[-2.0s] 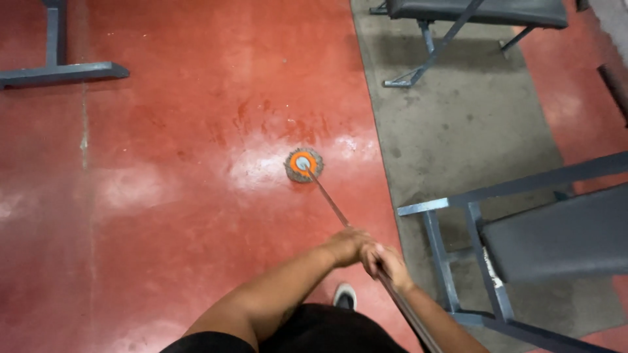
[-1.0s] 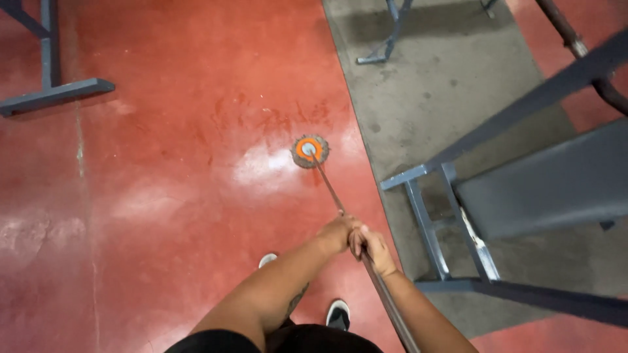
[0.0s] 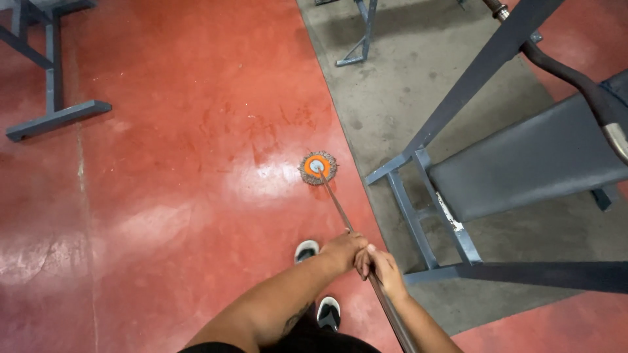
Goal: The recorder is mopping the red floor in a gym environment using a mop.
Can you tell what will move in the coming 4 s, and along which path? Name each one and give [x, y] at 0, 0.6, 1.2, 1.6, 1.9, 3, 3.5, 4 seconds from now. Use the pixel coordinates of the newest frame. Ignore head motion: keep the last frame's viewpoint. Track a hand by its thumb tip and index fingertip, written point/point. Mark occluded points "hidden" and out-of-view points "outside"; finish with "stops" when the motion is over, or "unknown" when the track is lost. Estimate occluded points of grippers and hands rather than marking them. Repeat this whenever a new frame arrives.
round orange-headed mop with metal handle: [318, 168] [321, 133] [333, 123] [336, 101] [350, 148] [328, 222] [271, 219] [229, 203]
left hand: [361, 261]/[363, 255] [376, 218]/[371, 214] [392, 228]/[390, 223] [384, 193]/[385, 182] [414, 247]/[416, 241] [404, 312]/[403, 312] [356, 297]/[355, 293] [312, 269]/[314, 261]
right hand: [373, 249]/[367, 275] [401, 219]/[384, 247] [426, 216]/[405, 244] [402, 177]/[389, 197] [444, 246]/[428, 265] [426, 327]/outside [368, 314]/[381, 338] [317, 271]/[325, 296]

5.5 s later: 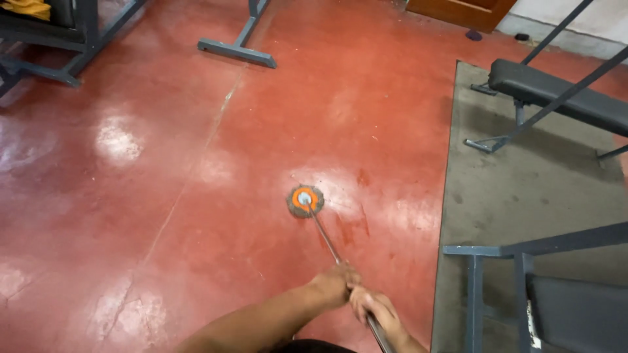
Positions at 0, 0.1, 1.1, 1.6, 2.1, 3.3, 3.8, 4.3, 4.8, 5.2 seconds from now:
round orange-headed mop with metal handle: [305, 200] [301, 189] [270, 161] [281, 119] [239, 122] [178, 105] [182, 119] [198, 144] [221, 197] [235, 215]
left hand: [354, 292]/[357, 288] [345, 281]/[350, 275] [330, 247]/[328, 245] [324, 198]/[322, 195] [297, 204]/[299, 202] [242, 185]/[244, 183] [252, 199]/[255, 197] [261, 228]/[262, 225] [299, 301]/[301, 292] [307, 316]/[315, 307]
right hand: [368, 295]/[366, 320] [356, 282]/[355, 306] [347, 242]/[342, 266] [333, 179]/[333, 201] [309, 181]/[307, 206] [239, 159]/[235, 186] [251, 170]/[248, 197] [261, 211]/[262, 235] [313, 289]/[311, 327] [323, 310]/[316, 347]

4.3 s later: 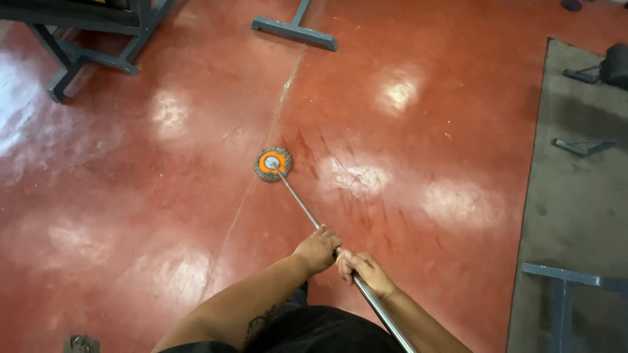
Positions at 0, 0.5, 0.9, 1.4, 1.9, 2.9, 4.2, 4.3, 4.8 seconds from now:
round orange-headed mop with metal handle: [273, 164] [304, 231] [318, 248] [298, 281] [251, 232] [319, 304] [401, 274] [412, 299] [462, 319]
left hand: [337, 253]/[338, 248] [387, 345]/[389, 334] outside/[399, 346] outside [303, 332]/[310, 316] outside outside outside outside
right hand: [349, 250]/[351, 277] outside outside outside [315, 331]/outside outside outside outside outside

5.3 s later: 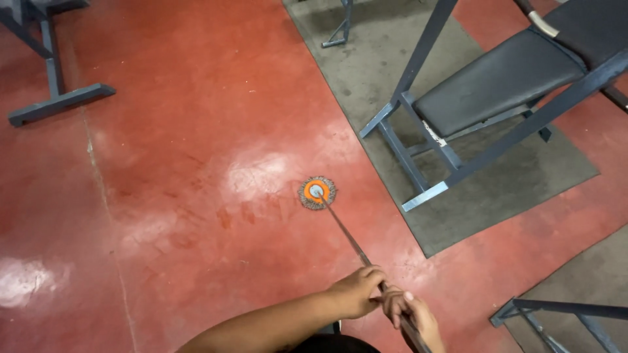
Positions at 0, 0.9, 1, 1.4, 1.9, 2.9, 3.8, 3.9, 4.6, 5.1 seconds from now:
round orange-headed mop with metal handle: [317, 192] [353, 175] [351, 159] [356, 146] [368, 97] [401, 87] [414, 125] [418, 138] [439, 178] [430, 161]
left hand: [381, 303]/[384, 283] [427, 299]/[431, 263] [418, 276]/[418, 246] [426, 272]/[430, 236] [431, 200]/[437, 178] [466, 185]/[463, 177] [492, 223]/[491, 204] [504, 238]/[503, 221] [533, 278]/[526, 264] [490, 247]/[487, 242]
right hand: [408, 291]/[396, 320] [422, 261]/[412, 286] [413, 242]/[404, 265] [432, 242]/[416, 268] [442, 175]/[426, 200] [491, 156]/[472, 177] [532, 195]/[511, 225] [567, 211]/[540, 241] [563, 271]/[553, 296] [546, 255]/[541, 282]

